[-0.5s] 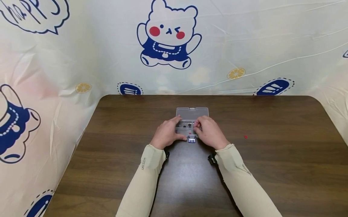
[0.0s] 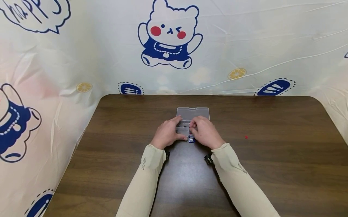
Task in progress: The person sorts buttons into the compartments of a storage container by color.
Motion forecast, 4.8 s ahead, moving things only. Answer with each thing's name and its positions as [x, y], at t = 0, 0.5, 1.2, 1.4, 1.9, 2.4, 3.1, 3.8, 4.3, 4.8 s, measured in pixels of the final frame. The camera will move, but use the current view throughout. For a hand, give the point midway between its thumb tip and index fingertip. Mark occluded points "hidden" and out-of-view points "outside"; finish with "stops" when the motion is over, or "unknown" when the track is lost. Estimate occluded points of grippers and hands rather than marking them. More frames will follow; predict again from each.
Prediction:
right hand: [186, 129] [185, 129] [186, 128] [187, 128] [192, 128] [200, 129] [215, 130] [227, 134] [236, 136] [240, 138]

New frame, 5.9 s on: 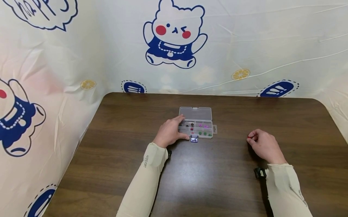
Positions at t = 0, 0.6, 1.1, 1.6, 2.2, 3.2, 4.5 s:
small red button: [249, 138] [248, 138] [248, 138] [246, 135] [242, 133] [233, 130] [218, 127]
right hand: [244, 140] [245, 140] [244, 140] [243, 137] [240, 135] [230, 132] [214, 129]

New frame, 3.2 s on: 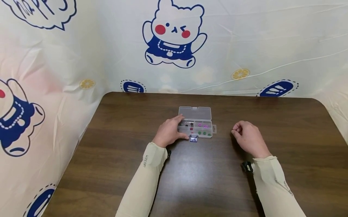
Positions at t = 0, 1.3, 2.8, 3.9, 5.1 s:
small red button: [233, 130] [217, 127] [195, 128] [187, 129] [189, 131]
right hand: [229, 131] [214, 129] [191, 130] [183, 129] [186, 130]

